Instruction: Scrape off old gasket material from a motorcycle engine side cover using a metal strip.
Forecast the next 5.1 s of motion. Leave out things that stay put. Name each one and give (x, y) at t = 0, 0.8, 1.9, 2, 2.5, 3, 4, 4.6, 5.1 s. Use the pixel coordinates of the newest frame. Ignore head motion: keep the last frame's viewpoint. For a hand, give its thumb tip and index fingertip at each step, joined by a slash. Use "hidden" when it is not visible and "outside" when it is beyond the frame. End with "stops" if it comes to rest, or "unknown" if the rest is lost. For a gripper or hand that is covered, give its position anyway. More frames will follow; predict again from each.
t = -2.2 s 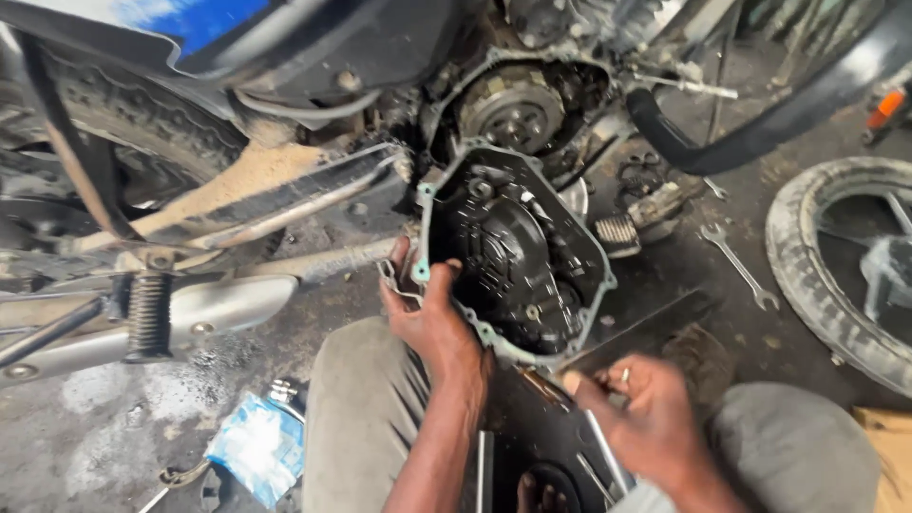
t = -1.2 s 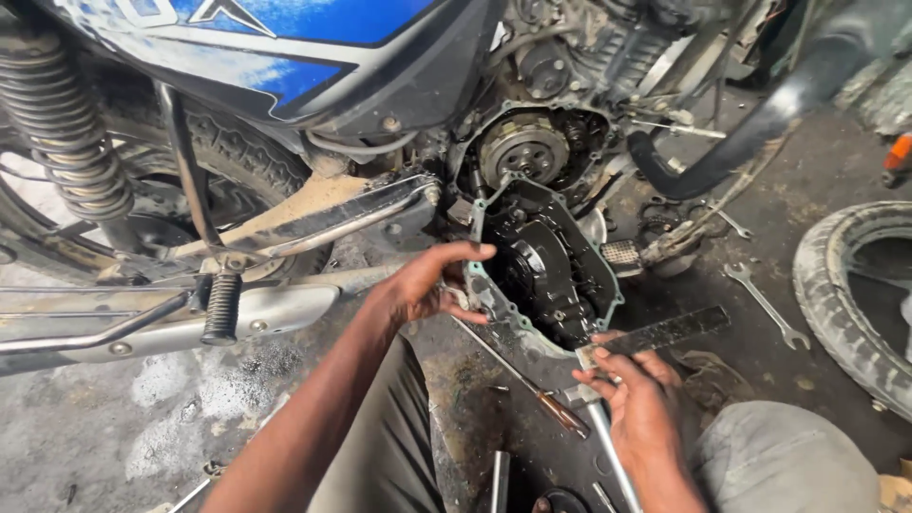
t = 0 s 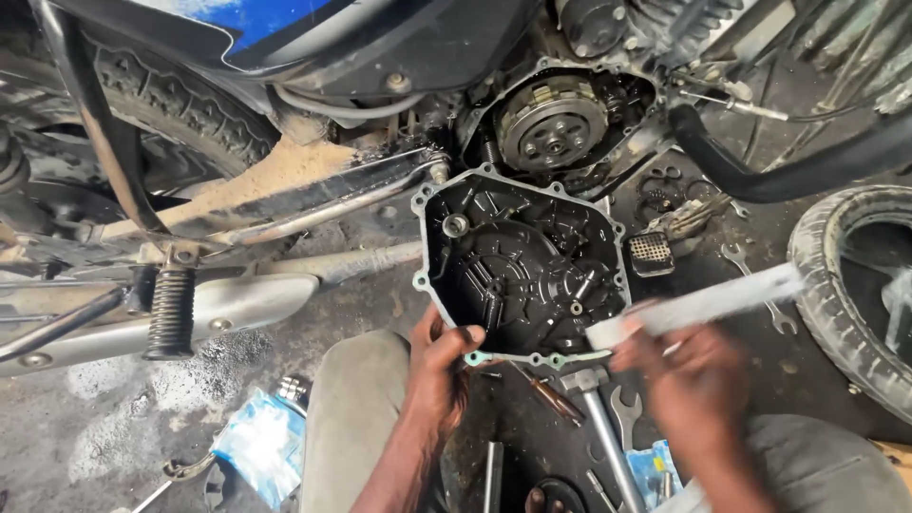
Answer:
flat metal scraper strip: (694, 306) (686, 340) (707, 343) (677, 351) (662, 357) (671, 360) (667, 344) (669, 336) (723, 346)
right hand: (632, 334)/(637, 330) (613, 352)/(617, 338) (635, 345)/(641, 355) (613, 356)/(618, 389) (591, 355)/(595, 341) (599, 354)/(596, 350) (596, 341)/(593, 340) (600, 342)/(592, 371) (644, 342)/(640, 332)

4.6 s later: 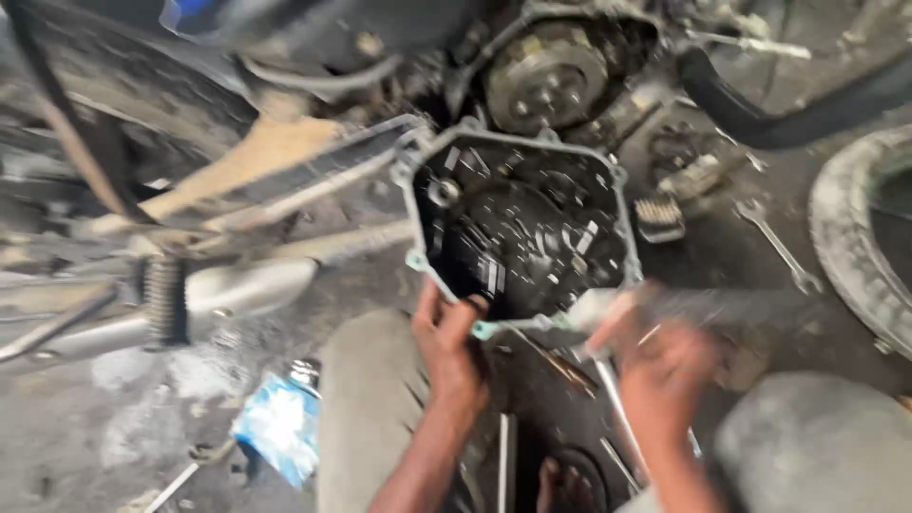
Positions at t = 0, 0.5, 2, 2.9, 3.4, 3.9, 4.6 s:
flat metal scraper strip: (691, 306) (752, 316) hidden (722, 375) (799, 287) (777, 272) (705, 286)
left hand: (473, 303)/(465, 262) (483, 308)/(474, 260) (485, 308)/(463, 259) (483, 287)/(481, 256) (480, 249)/(512, 269) (484, 294)/(500, 297) (492, 302)/(510, 317)
right hand: (615, 316)/(607, 348) (663, 315)/(658, 304) (578, 342)/(579, 360) (660, 400)/(674, 356) (862, 286)/(762, 255) (858, 220)/(771, 279) (757, 231)/(686, 297)

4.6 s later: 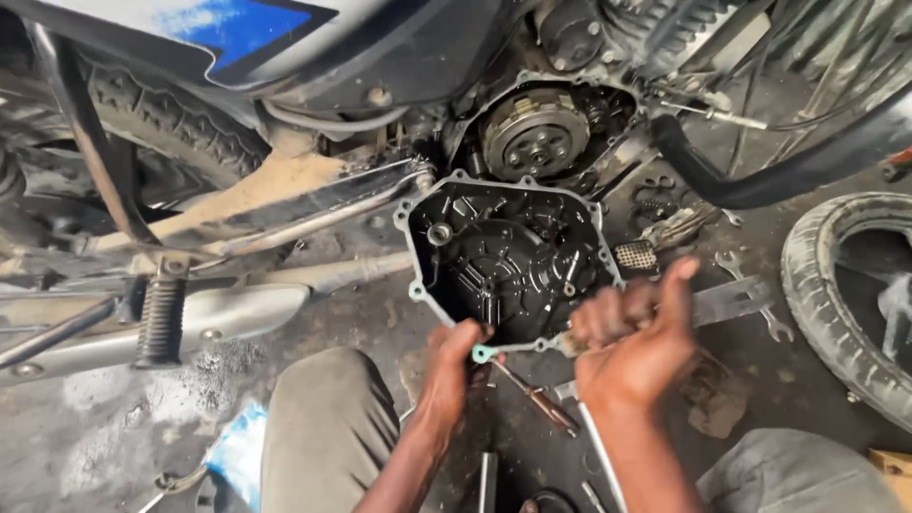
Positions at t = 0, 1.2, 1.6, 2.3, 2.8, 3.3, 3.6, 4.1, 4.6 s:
flat metal scraper strip: (664, 316) (699, 312) (646, 326) (660, 349) (672, 321) (654, 321) (679, 308) (675, 319) (675, 319)
left hand: (478, 327)/(494, 342) (468, 330)/(482, 345) (475, 331)/(488, 345) (473, 324)/(489, 339) (473, 330)/(489, 342) (476, 328)/(489, 345) (485, 330)/(490, 349) (485, 333)/(485, 340) (480, 333)/(470, 331)
right hand: (705, 271)/(649, 326) (753, 266)/(693, 317) (678, 279)/(636, 333) (598, 322)/(593, 322) (590, 331)/(591, 326) (574, 333)/(592, 357) (592, 316)/(597, 345) (590, 324)/(596, 344) (594, 322)/(592, 336)

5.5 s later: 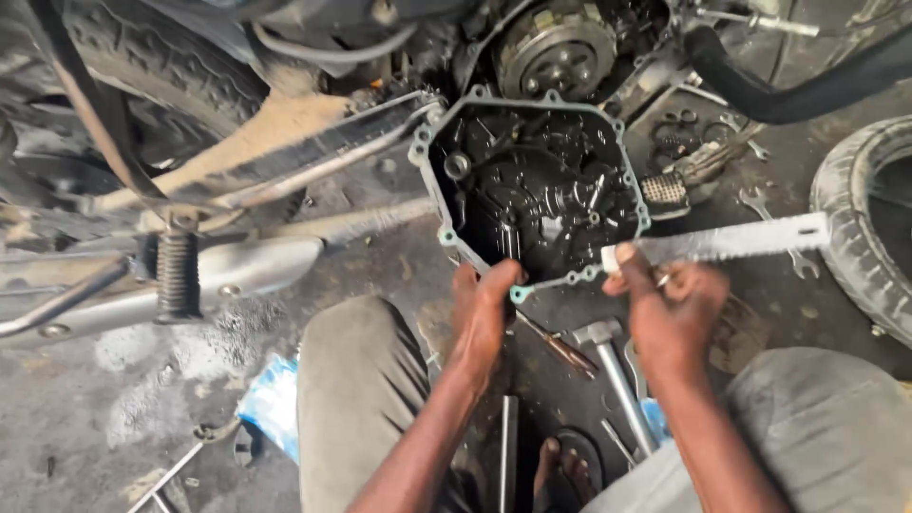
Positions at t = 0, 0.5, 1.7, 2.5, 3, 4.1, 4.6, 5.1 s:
flat metal scraper strip: (715, 244) (719, 247) (718, 238) (692, 254) (701, 253) (698, 257) (684, 302) (708, 226)
left hand: (511, 273)/(496, 276) (507, 263)/(498, 258) (509, 272)/(489, 271) (504, 264)/(513, 278) (505, 261)/(510, 276) (505, 259)/(490, 247) (503, 265)/(517, 278) (503, 267)/(503, 273)
right hand: (621, 253)/(626, 272) (622, 253)/(620, 264) (628, 242)/(625, 253) (602, 267)/(620, 285) (607, 264)/(607, 266) (605, 269)/(597, 290) (612, 313)/(612, 307) (614, 258)/(618, 266)

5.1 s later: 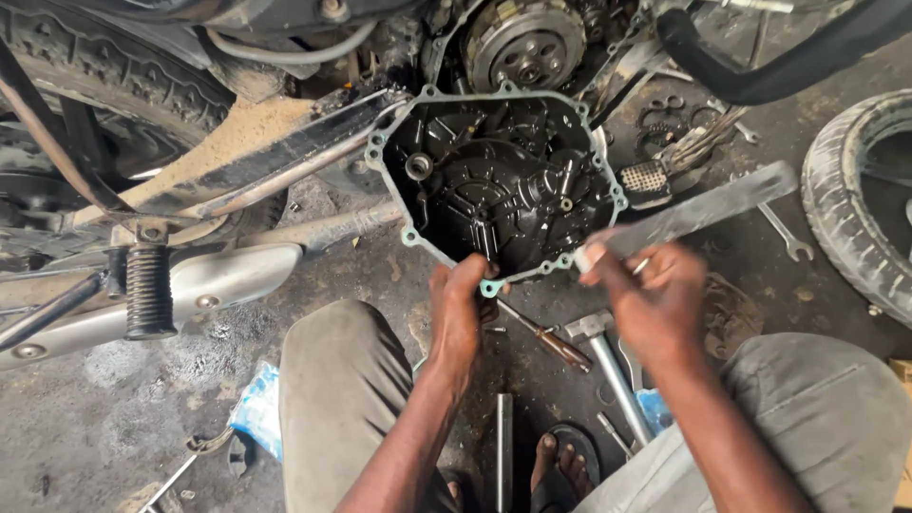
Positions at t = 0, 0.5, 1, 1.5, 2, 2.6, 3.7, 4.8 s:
motorcycle engine side cover: (496, 185) (495, 186) (499, 184) (497, 184) (496, 184) (501, 185) (506, 184) (524, 215)
flat metal scraper strip: (685, 217) (681, 224) (680, 232) (673, 231) (676, 241) (691, 240) (740, 282) (829, 286)
left hand: (481, 268)/(483, 273) (479, 266)/(491, 279) (481, 264)/(490, 276) (480, 263)/(485, 273) (480, 263)/(480, 268) (486, 261)/(487, 270) (479, 262)/(456, 257) (450, 275)/(454, 273)
right hand: (594, 254)/(598, 261) (588, 258)/(586, 252) (587, 261)/(596, 275) (578, 256)/(597, 277) (582, 260)/(595, 288) (600, 257)/(607, 279) (655, 281)/(651, 270) (820, 262)/(775, 252)

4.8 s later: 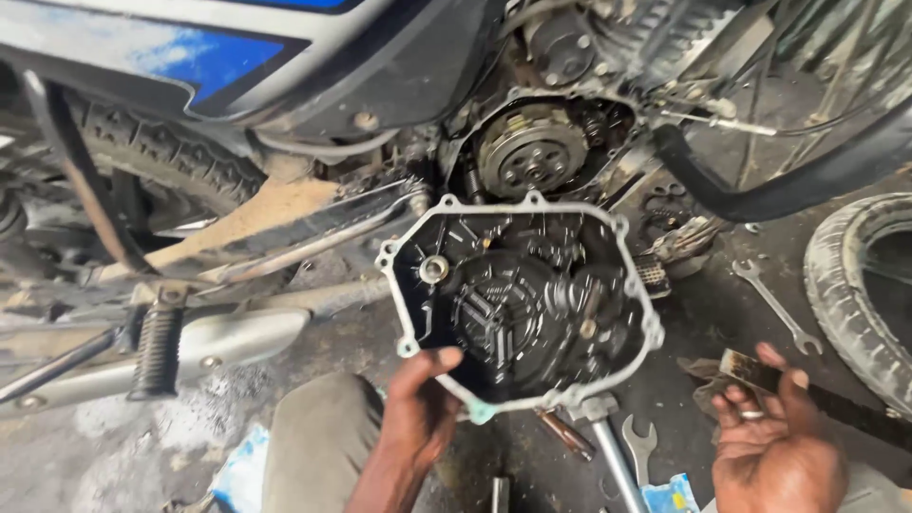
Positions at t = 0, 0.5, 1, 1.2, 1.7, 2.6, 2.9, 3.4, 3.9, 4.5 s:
motorcycle engine side cover: (520, 304) (497, 296) (501, 297) (502, 297) (505, 286) (547, 342) (561, 382) (562, 371) (583, 377) (577, 372)
flat metal scraper strip: (819, 399) (664, 364) (653, 343) (650, 345) (698, 394) (773, 361) (626, 245) (593, 238) (608, 236) (607, 216)
left hand: (445, 359)/(449, 355) (488, 371)/(482, 336) (356, 309)/(462, 303) (410, 314)/(458, 297) (444, 325)/(464, 315) (463, 358)/(476, 352) (487, 401)/(458, 292) (486, 379)/(465, 282) (506, 385)/(484, 296) (502, 376)/(479, 287)
right hand: (809, 373)/(765, 356) (622, 361)/(611, 343) (605, 344)/(608, 358) (603, 346)/(605, 362) (659, 397)/(651, 395) (744, 368)/(729, 339) (587, 251)/(591, 257) (554, 266)/(558, 255) (549, 256)/(556, 246) (535, 255)/(540, 254)

